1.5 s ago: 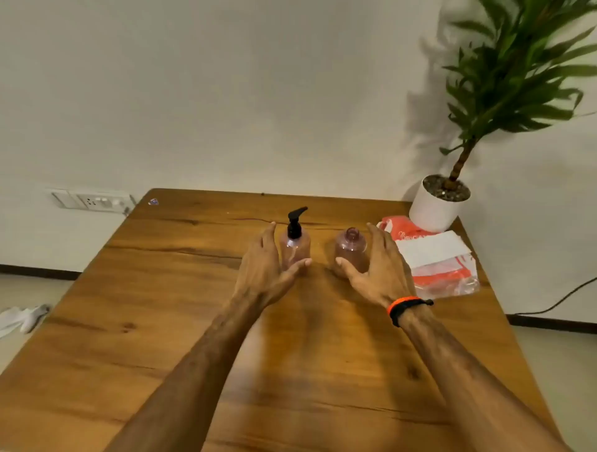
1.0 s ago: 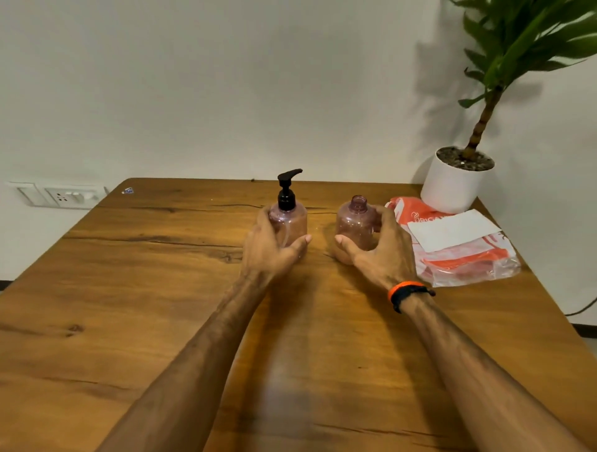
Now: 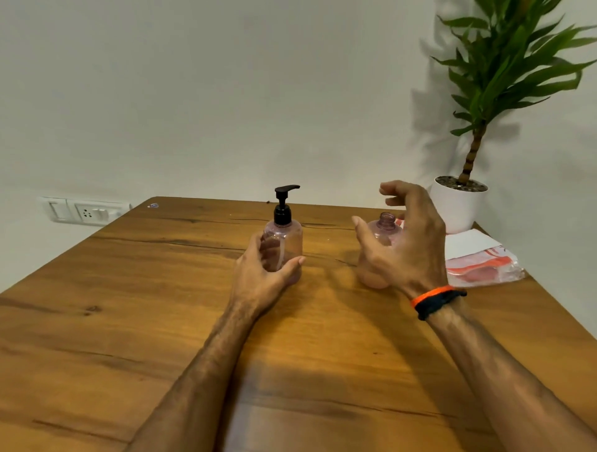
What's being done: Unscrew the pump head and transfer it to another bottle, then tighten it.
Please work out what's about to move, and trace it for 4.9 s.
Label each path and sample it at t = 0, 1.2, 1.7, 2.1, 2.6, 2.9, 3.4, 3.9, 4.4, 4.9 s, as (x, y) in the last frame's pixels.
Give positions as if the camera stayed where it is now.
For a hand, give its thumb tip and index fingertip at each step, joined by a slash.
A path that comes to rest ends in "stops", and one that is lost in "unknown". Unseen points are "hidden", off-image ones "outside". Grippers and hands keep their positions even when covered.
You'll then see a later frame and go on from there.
left hand: (305, 260)/(276, 234) (297, 281)/(277, 240) stops
right hand: (355, 217)/(385, 185) (262, 218)/(283, 209) (272, 218)/(275, 207) (268, 221)/(277, 208) (274, 220)/(276, 201) (266, 218)/(279, 201) (265, 216)/(282, 204) (267, 216)/(280, 200) (275, 220)/(278, 198) (277, 220)/(278, 194)

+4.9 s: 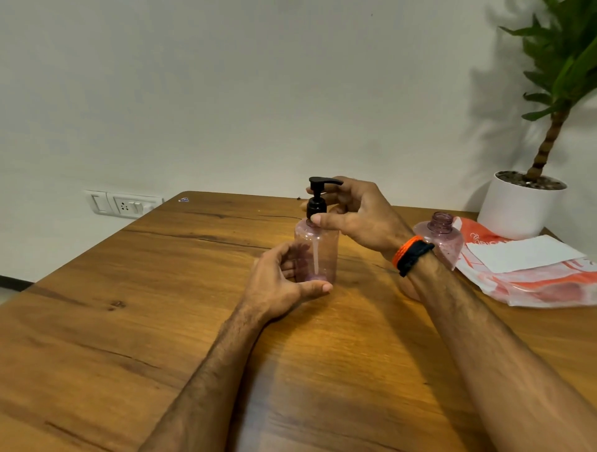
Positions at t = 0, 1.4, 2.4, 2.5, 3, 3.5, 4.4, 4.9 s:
black pump head: (317, 198) (335, 161) (502, 60) (524, 61) (549, 78) (445, 187) (451, 199) (450, 201)
translucent pink-purple bottle: (437, 247) (437, 247) (437, 247) (437, 247) (427, 255) (427, 257) stops
left hand: (329, 289)/(306, 244) (332, 288)/(306, 243) (394, 217)/(330, 158) (449, 229)/(380, 166) (460, 296)/(410, 247) (460, 295)/(412, 250) (456, 293)/(408, 245) (456, 294)/(408, 247)
right hand: (309, 218)/(311, 188) (318, 178)/(326, 164) (466, 78)/(485, 64) (486, 81)/(510, 63) (512, 97)/(535, 83) (428, 207)/(435, 191) (440, 222)/(433, 205) (439, 229)/(431, 205)

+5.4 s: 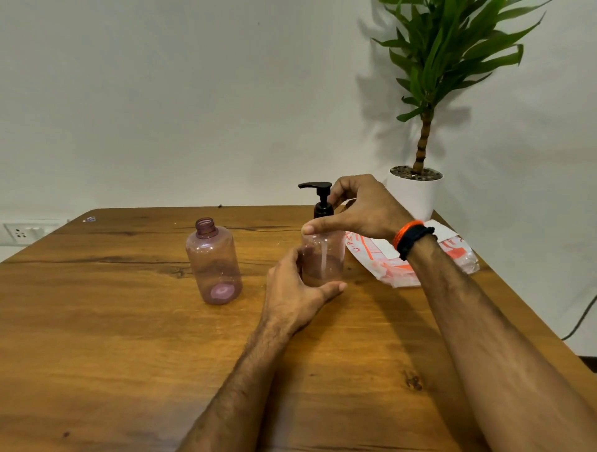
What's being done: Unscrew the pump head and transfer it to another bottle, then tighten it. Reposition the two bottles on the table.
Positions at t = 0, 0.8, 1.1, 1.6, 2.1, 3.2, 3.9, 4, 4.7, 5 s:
left hand: (348, 284)/(308, 244) (348, 284)/(309, 244) (348, 285)/(309, 245) (349, 286)/(311, 245) (348, 285)/(308, 243) (349, 284)/(311, 249) (335, 305)/(287, 256) (329, 311)/(292, 262) (290, 303)/(267, 263) (177, 319)/(161, 288)
right hand: (306, 227)/(321, 208) (318, 227)/(313, 208) (311, 231)/(316, 210) (310, 230)/(321, 210) (312, 231)/(327, 210) (307, 226)/(323, 208) (356, 277)/(353, 244) (355, 291)/(347, 253) (325, 271)/(318, 251) (238, 282)/(255, 249)

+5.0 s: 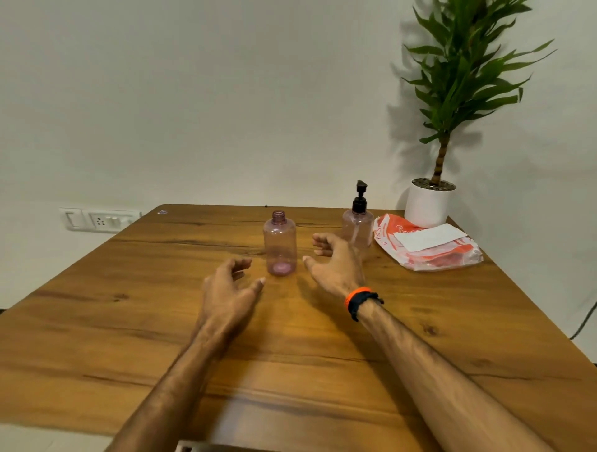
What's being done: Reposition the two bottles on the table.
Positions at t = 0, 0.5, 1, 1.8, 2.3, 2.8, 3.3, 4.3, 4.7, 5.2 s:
black pump head: (360, 197) (360, 197) (360, 197) (360, 197) (360, 197) (360, 197) (360, 198) (375, 228) (372, 235) (364, 242)
translucent purple bottle: (280, 244) (281, 241) (349, 243) (517, 272) stops
translucent pink-purple bottle: (356, 234) (356, 234) (356, 234) (356, 234) (356, 234) (356, 234) (353, 235) (373, 275) (387, 287) (389, 291)
left hand: (265, 277)/(250, 257) (244, 289)/(230, 277) (280, 285)/(264, 270) (405, 299)/(385, 280) (406, 299)/(386, 281) (336, 281)/(316, 263) (296, 282)/(281, 268) (296, 283)/(280, 272) (273, 278)/(262, 266) (244, 291)/(234, 276)
right hand: (303, 256)/(313, 235) (258, 250)/(291, 228) (326, 251)/(355, 228) (488, 275)/(527, 259) (525, 239)/(580, 220) (386, 237)/(402, 223) (337, 220)/(360, 178) (357, 267)/(363, 213) (364, 269)/(359, 213) (359, 276)/(348, 225)

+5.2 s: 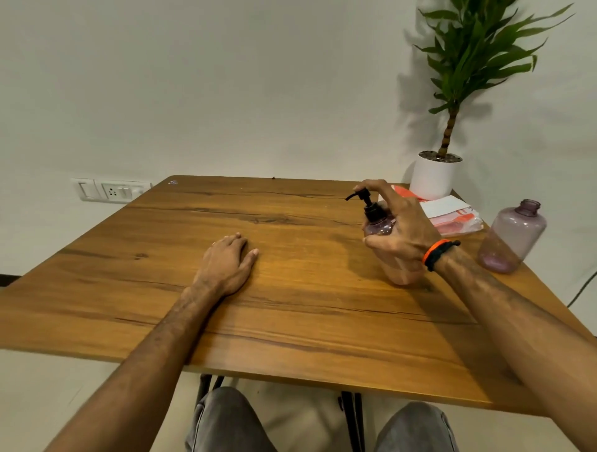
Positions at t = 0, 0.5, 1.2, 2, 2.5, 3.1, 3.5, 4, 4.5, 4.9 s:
black pump head: (369, 204) (368, 206) (354, 222) (375, 197) (378, 198) (343, 169) (320, 155) stops
translucent pink-purple bottle: (392, 249) (392, 250) (386, 259) (368, 243) (370, 243) (341, 207) (319, 190) stops
left hand: (255, 251)/(245, 239) (254, 251)/(246, 240) (255, 251)/(245, 241) (255, 251)/(246, 239) (254, 251)/(245, 241) (254, 250)/(244, 240) (255, 249)/(246, 237) (256, 251)/(247, 238) (283, 236)/(275, 229) (388, 213)/(380, 207)
right hand: (364, 235)/(355, 188) (361, 234)/(356, 190) (355, 248)/(338, 204) (349, 221)/(378, 168) (348, 241)/(383, 197) (325, 212)/(348, 187) (305, 195)/(330, 176) (333, 218)/(341, 211) (397, 248)/(414, 264) (424, 256)/(446, 269)

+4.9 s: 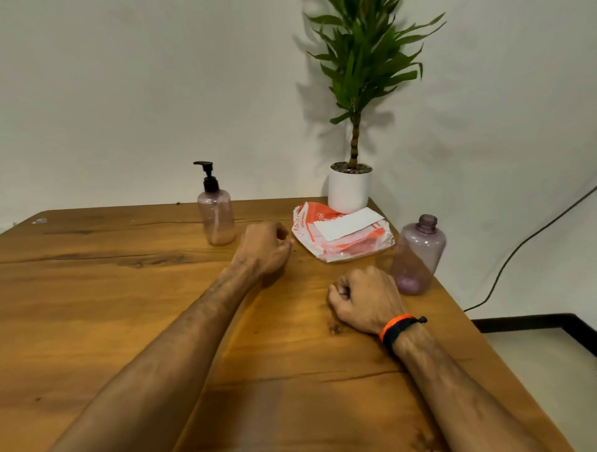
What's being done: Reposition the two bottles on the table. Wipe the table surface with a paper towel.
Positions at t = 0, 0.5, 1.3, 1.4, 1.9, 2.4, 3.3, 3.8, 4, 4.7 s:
white paper towel: (348, 224) (351, 223) (342, 205) (335, 206) (288, 253) (218, 269) (205, 255) (194, 266) (200, 260) (128, 335)
left hand: (294, 238)/(287, 231) (330, 222)/(315, 225) (332, 215)/(318, 214) (326, 220)/(313, 216) (283, 274)/(269, 268) (218, 279)/(201, 279) (96, 310)/(92, 290) (91, 322)/(94, 302) stops
right hand: (333, 288)/(356, 300) (327, 285)/(349, 297) (325, 287)/(348, 298) (326, 287)/(348, 298) (322, 280)/(341, 298) (237, 266)/(240, 265) (208, 236)/(204, 233) (205, 271)/(200, 263) (207, 266)/(203, 254) (156, 337)/(137, 329)

